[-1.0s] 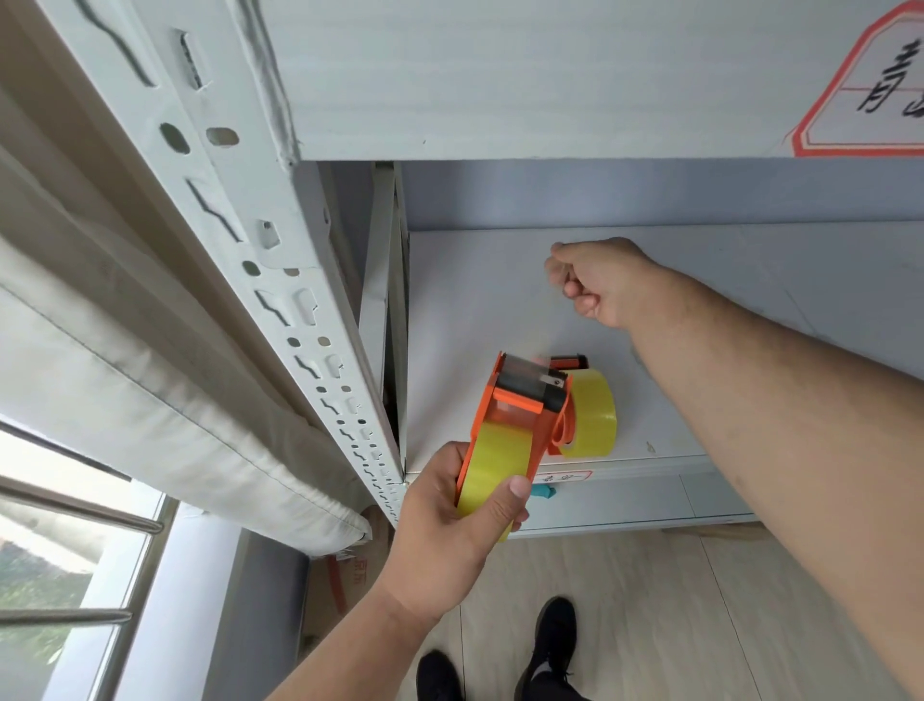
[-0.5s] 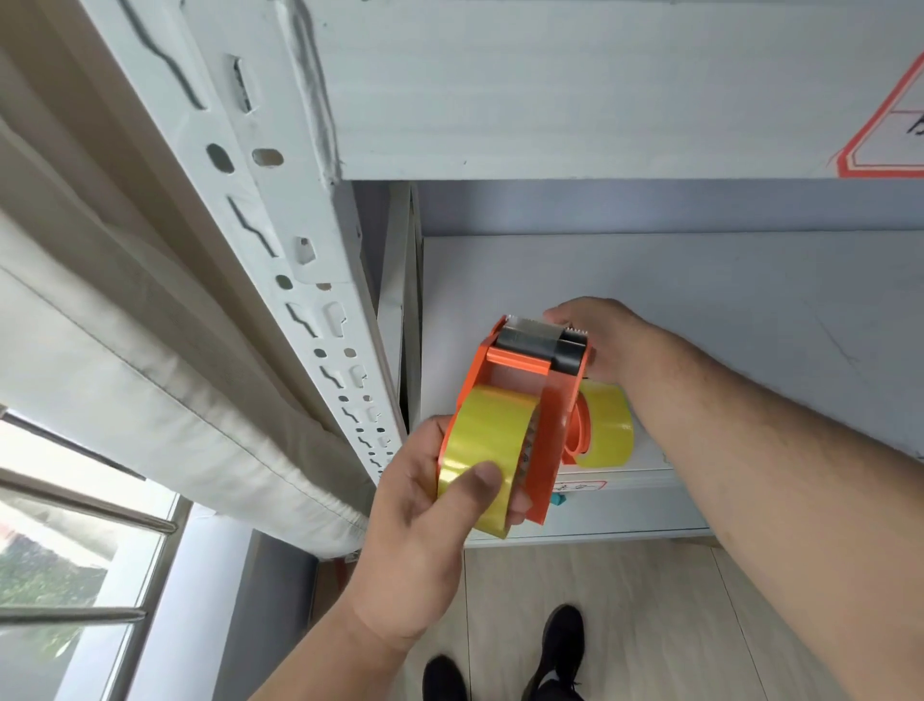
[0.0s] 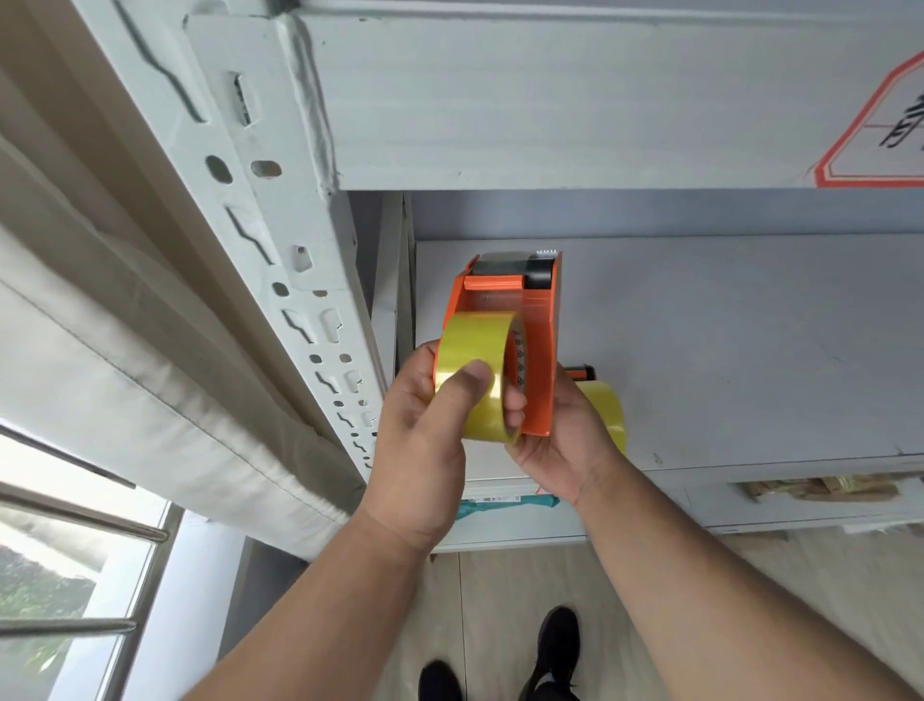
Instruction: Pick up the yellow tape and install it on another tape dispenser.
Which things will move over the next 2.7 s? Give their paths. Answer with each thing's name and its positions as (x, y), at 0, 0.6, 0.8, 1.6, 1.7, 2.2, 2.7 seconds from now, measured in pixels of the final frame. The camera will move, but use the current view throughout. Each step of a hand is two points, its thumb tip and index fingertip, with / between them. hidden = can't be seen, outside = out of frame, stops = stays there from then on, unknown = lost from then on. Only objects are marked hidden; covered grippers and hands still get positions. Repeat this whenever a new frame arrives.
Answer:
orange tape dispenser with yellow tape roll: (498, 347) (506, 347) (504, 355) (481, 413) (479, 412) stops
left hand: (486, 372)/(495, 370) (500, 335)/(507, 356) (506, 349)/(508, 362) (492, 408)/(490, 419) (495, 409)/(490, 418) (493, 421)/(485, 423) (492, 416)/(483, 416)
right hand: (530, 362)/(501, 372) (492, 417)/(483, 407) (497, 433)/(486, 415) (495, 473)/(485, 456) (499, 471)/(487, 460) stops

